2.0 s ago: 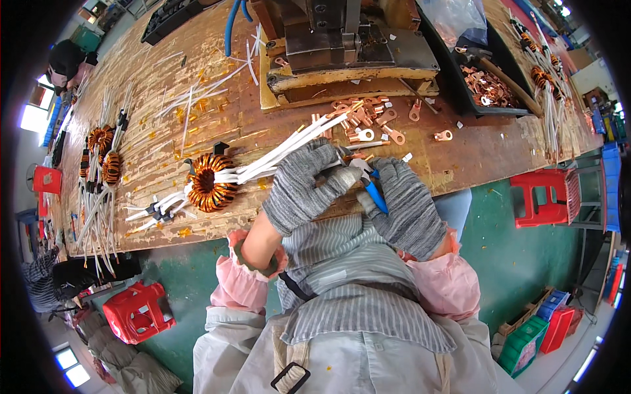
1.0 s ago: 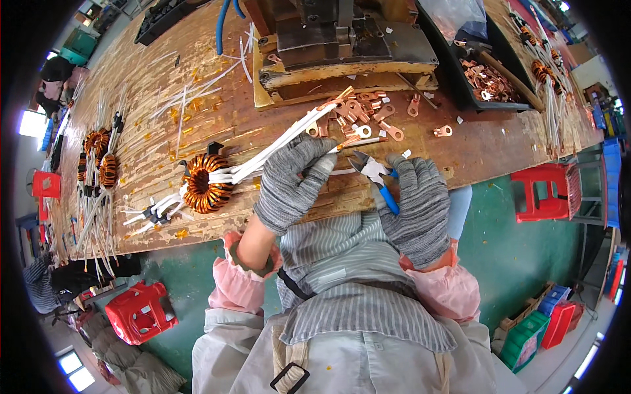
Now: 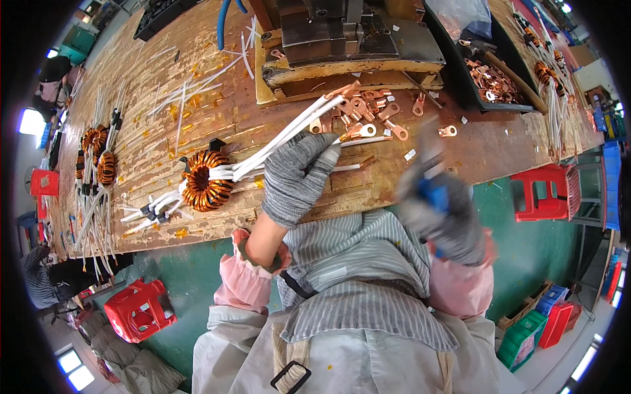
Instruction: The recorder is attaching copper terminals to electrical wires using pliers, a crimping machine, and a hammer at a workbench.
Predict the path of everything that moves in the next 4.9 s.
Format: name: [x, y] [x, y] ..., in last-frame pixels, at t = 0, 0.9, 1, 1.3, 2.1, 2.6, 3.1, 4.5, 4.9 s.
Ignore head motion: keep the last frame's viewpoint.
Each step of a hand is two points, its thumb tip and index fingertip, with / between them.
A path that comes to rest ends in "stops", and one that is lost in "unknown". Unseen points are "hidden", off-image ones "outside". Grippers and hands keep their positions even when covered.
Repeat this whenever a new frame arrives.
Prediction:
blue-handled cutting pliers: [431, 182] [369, 171] [374, 187] [390, 182] [397, 169] [394, 165] [401, 169] [484, 160] [436, 192]
copper toroidal coil with white leads: [207, 181] [205, 183] [209, 183] [218, 181] [228, 179] [229, 179] [233, 177] [238, 178] [244, 178]
left hand: [332, 150]/[332, 140] [321, 156]/[326, 145] [333, 161]/[336, 147] [352, 162]/[355, 147] [359, 157]/[362, 144] [358, 156]/[362, 143] [366, 164]/[368, 145] [366, 168]/[379, 143] [373, 200]/[378, 179]
right hand: [403, 177]/[404, 159] [371, 178]/[377, 160] [363, 198]/[365, 192] [367, 193]/[381, 185] [401, 173]/[415, 138] [392, 173]/[404, 148] [395, 175]/[402, 154] [478, 139]/[463, 137] [415, 190]/[418, 174]

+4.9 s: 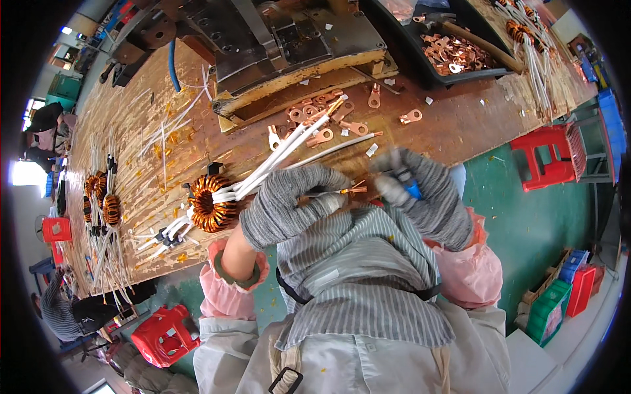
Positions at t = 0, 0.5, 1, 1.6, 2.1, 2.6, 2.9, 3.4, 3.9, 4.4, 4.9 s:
blue-handled cutting pliers: [406, 184] [363, 252] [375, 244] [368, 217] [465, 172] [172, 196] [172, 148] [180, 91] stops
copper toroidal coil with white leads: [213, 203] [215, 200] [215, 202] [216, 203] [197, 208] [216, 212] [227, 199] [174, 214] [202, 208] [169, 253] [174, 199]
left hand: [336, 203]/[341, 182] [336, 211]/[338, 194] [321, 231]/[317, 228] [335, 228]/[339, 211] [350, 207]/[358, 188] [375, 157]/[388, 137] [390, 178]/[398, 158] [338, 236]/[349, 224] [232, 218]/[219, 183] [200, 242]/[189, 204] [185, 202]/[184, 164]
right hand: [378, 187]/[382, 169] [354, 253]/[348, 221] [349, 246]/[350, 229] [350, 228]/[348, 216] [446, 169]/[453, 162] [150, 202]/[150, 176] [156, 131]/[154, 113] [228, 135]/[219, 106] [314, 141]/[298, 125] [242, 175]/[205, 160] [290, 167]/[289, 152]

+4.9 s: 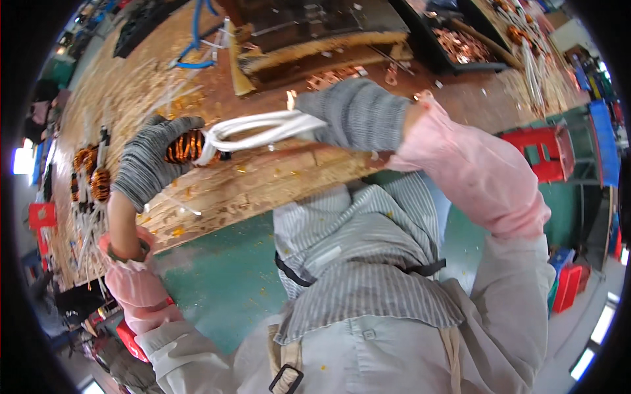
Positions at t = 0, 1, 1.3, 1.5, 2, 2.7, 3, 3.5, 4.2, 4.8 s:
copper toroidal coil with white leads: [187, 147] [204, 140] [206, 133] [208, 130] [181, 111] [183, 89] [187, 85] [183, 90] [184, 47] [190, 47]
copper ring terminal: hidden hidden hidden hidden hidden hidden hidden hidden [368, 76] [340, 88]
left hand: [188, 165]/[192, 123] [245, 153]/[235, 120] [244, 153]/[231, 132] [242, 152]/[235, 132] [247, 144]/[255, 124] [239, 125]/[241, 99] [251, 116]/[249, 94] [275, 95]/[279, 77] [300, 79]/[305, 71] [306, 88]/[312, 81]
right hand: [308, 131]/[308, 116] [385, 157]/[384, 106] [410, 97]/[404, 80] [382, 67]/[365, 66] [352, 75]/[345, 83] [344, 133]/[347, 120] [321, 86]/[336, 85] [401, 65]/[396, 68] [372, 83]/[365, 72] [354, 89]/[342, 76]

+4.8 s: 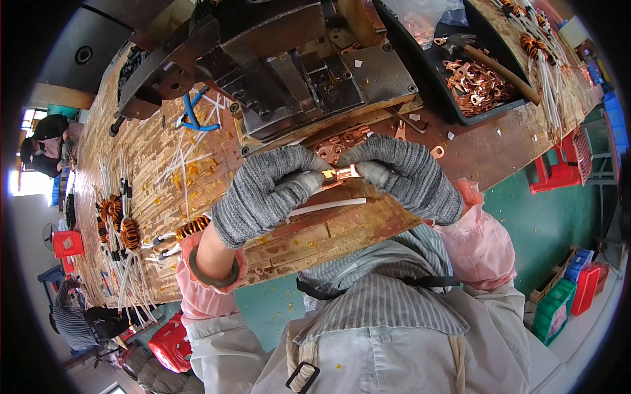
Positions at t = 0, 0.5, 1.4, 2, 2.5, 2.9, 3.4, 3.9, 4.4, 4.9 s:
copper toroidal coil with white leads: [193, 230] [193, 233] [190, 231] [193, 232] [193, 228] [166, 230] [157, 217] [154, 207] [150, 204] [156, 208]
copper ring terminal: [347, 172] [347, 177] [339, 174] [328, 167] [327, 179] [326, 157] [325, 114] [317, 103] [303, 95] [303, 93]
left hand: [313, 184]/[318, 171] [319, 190]/[322, 179] [319, 183]/[320, 170] [242, 219]/[219, 180] [215, 231]/[181, 213] [189, 231]/[156, 212] [174, 218]/[144, 204] [168, 217]/[138, 201] [162, 215]/[133, 198] [167, 220]/[137, 204]
right hand: [361, 173]/[349, 158] [363, 173]/[351, 160] [351, 173]/[344, 155] [340, 169]/[333, 157] [341, 183]/[337, 169] [345, 160]/[337, 144] [338, 105]/[324, 99] [326, 93]/[313, 87] [313, 82]/[304, 77] [315, 84]/[311, 75]

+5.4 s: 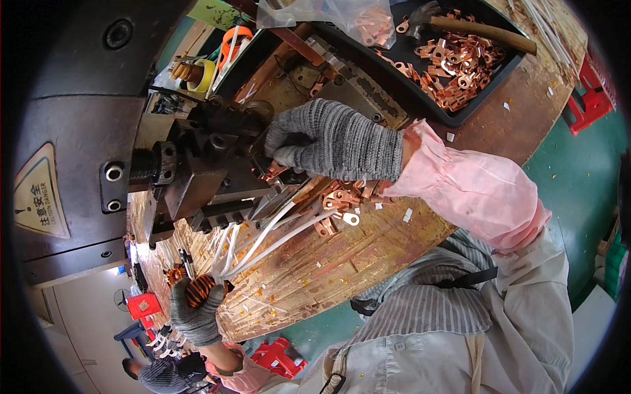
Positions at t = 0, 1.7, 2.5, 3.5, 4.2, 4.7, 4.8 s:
copper toroidal coil with white leads: [202, 291] [209, 312] [193, 305] [194, 299] [197, 296] [210, 317] [213, 324]
copper ring terminal: [275, 169] [305, 222] [285, 175] [279, 164] [281, 158] [324, 203] [328, 209]
left hand: [220, 287]/[190, 281] [232, 309]/[203, 294] [218, 299]/[185, 290] [214, 296]/[185, 286] [215, 294]/[186, 285] [229, 315]/[196, 307] [234, 322]/[199, 313]
right hand: [282, 159]/[276, 147] [320, 212]/[317, 205] [291, 162]/[282, 158] [284, 149]/[280, 140] [341, 113]/[335, 102] [356, 191]/[352, 171] [338, 231]/[341, 204]

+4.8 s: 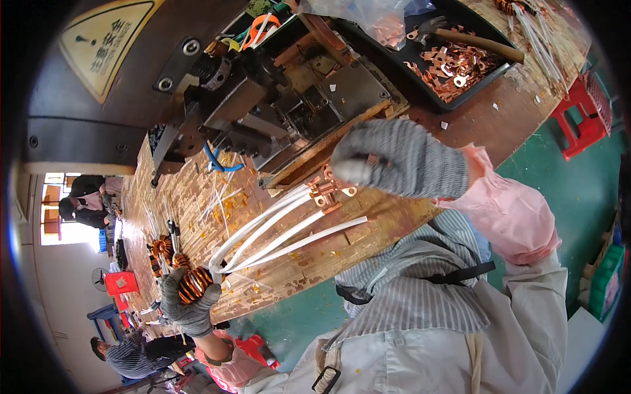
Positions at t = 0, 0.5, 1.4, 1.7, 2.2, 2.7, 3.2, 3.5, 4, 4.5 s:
copper toroidal coil with white leads: [195, 285] [227, 297] [238, 256] [238, 258] [239, 255] [242, 252] [241, 251] [237, 254] [239, 252] hidden
copper ring terminal: [327, 183] [371, 224] [367, 233] [344, 207] [366, 253] [387, 272] [401, 277] [377, 278] [369, 244] [361, 240]
left hand: [218, 285]/[183, 272] [254, 284]/[214, 275] [286, 235]/[280, 228] [283, 228]/[277, 227] [303, 239]/[291, 222] [305, 234]/[293, 233] [302, 237]/[294, 236] [296, 237]/[286, 236] [315, 234]/[320, 216] [321, 213]/[323, 201]
right hand: [344, 177]/[346, 160] [370, 249]/[381, 228] [347, 211]/[334, 191] [348, 238]/[342, 227] [334, 205]/[351, 208] [343, 200]/[354, 195] [355, 159]/[371, 175] [350, 185]/[348, 172] [360, 186]/[358, 164] [380, 200]/[379, 191]

